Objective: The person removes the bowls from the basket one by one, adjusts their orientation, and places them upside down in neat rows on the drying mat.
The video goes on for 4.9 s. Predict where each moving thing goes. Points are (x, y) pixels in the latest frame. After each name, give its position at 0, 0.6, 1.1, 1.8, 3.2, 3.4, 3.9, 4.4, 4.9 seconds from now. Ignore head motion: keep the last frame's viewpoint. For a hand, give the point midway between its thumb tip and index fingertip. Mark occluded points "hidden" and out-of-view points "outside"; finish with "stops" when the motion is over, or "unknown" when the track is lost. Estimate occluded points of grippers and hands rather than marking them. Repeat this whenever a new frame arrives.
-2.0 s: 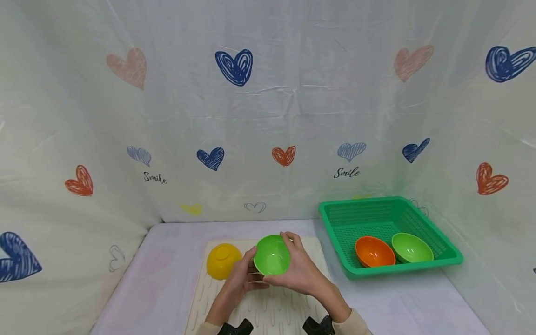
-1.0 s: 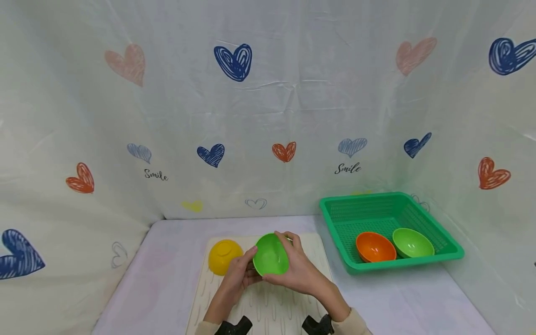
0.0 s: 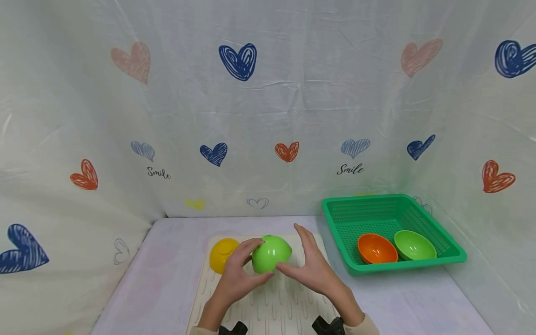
green plastic bowl: (271, 254) (276, 260) (277, 264) (275, 265) (268, 254) stops
left hand: (267, 261) (274, 274) (276, 280) (266, 273) (258, 257) (260, 252) (200, 232) (182, 251) (196, 265)
right hand: (283, 245) (281, 256) (278, 265) (276, 267) (270, 256) stops

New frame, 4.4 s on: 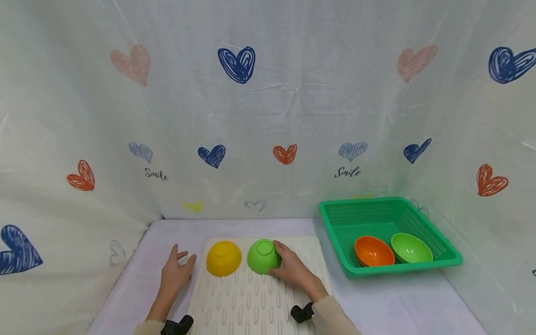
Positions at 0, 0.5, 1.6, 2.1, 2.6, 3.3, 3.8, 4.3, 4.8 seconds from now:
orange plastic bowl: (374, 252) (374, 252) (374, 252) (374, 252) (374, 252) (372, 252) (366, 252) (356, 242) (348, 227)
left hand: (179, 252) (193, 267) (195, 274) stops
right hand: (267, 259) (267, 258) (286, 226) (329, 207) (358, 217) (361, 237) (362, 242) (366, 238) (360, 223)

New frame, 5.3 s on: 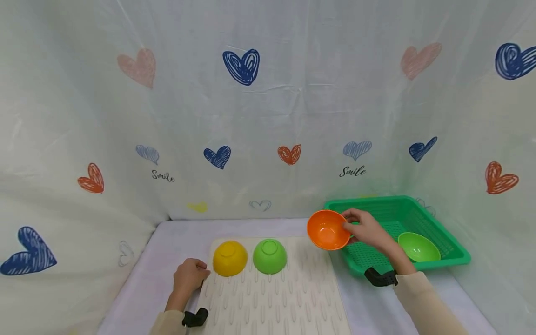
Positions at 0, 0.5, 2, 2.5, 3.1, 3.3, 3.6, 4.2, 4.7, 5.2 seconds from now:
orange plastic bowl: (329, 230) (308, 242) (282, 277) (281, 279) (279, 280) (278, 281) (279, 282) (270, 267) (279, 272) (285, 275)
left hand: (202, 276) (202, 274) (217, 265) (252, 273) (260, 279) (260, 281) (260, 276) (265, 269) (280, 280) (289, 287)
right hand: (339, 225) (318, 235) (292, 270) (291, 271) (288, 271) (288, 271) (291, 269) (298, 262) (290, 264) (285, 274)

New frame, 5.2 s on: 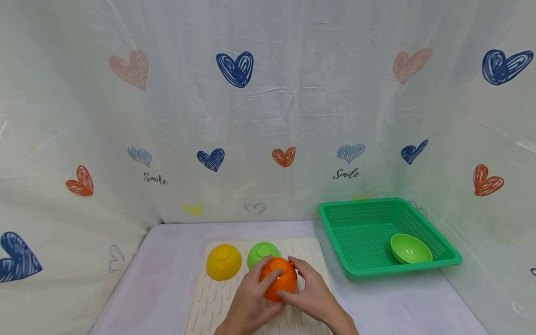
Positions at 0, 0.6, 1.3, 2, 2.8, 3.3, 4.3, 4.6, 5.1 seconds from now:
orange plastic bowl: (279, 278) (291, 277) (303, 269) (306, 260) (302, 258) stops
left hand: (283, 290) (289, 282) (297, 273) (298, 264) (284, 257) (202, 253) (192, 277) (192, 281) (193, 283)
right hand: (279, 277) (288, 279) (305, 271) (310, 262) (310, 259) (309, 260) (309, 260) (307, 255) (305, 231)

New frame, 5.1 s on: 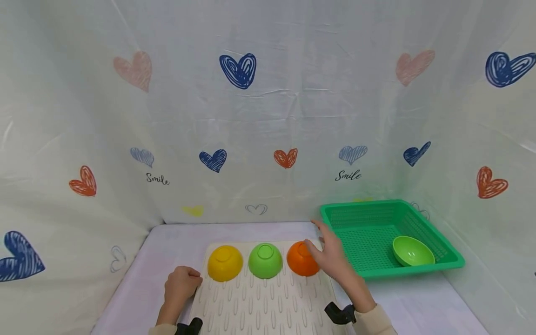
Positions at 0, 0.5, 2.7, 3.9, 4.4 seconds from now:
green plastic bowl: (414, 251) (414, 251) (384, 254) (361, 238) (354, 234)
right hand: (307, 233) (343, 207) (383, 243) (372, 232) (363, 225)

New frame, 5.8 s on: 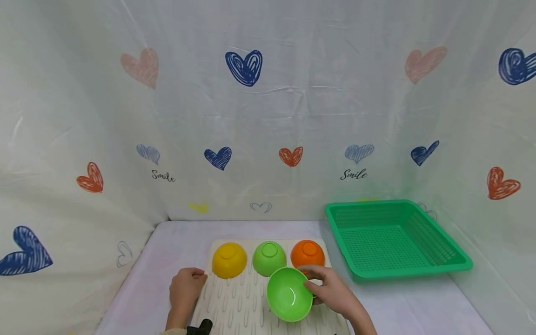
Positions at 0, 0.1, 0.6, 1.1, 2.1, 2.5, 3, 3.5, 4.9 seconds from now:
green plastic bowl: (290, 294) (288, 296) (283, 297) (282, 294) (281, 295) (281, 294) (270, 286) (271, 279) (282, 289)
left hand: (199, 279) (199, 279) (204, 261) (234, 276) (267, 302) (266, 299) (254, 282) (264, 285) (276, 306)
right hand: (297, 280) (296, 281) (292, 283) (291, 280) (291, 282) (291, 281) (298, 273) (298, 265) (282, 292)

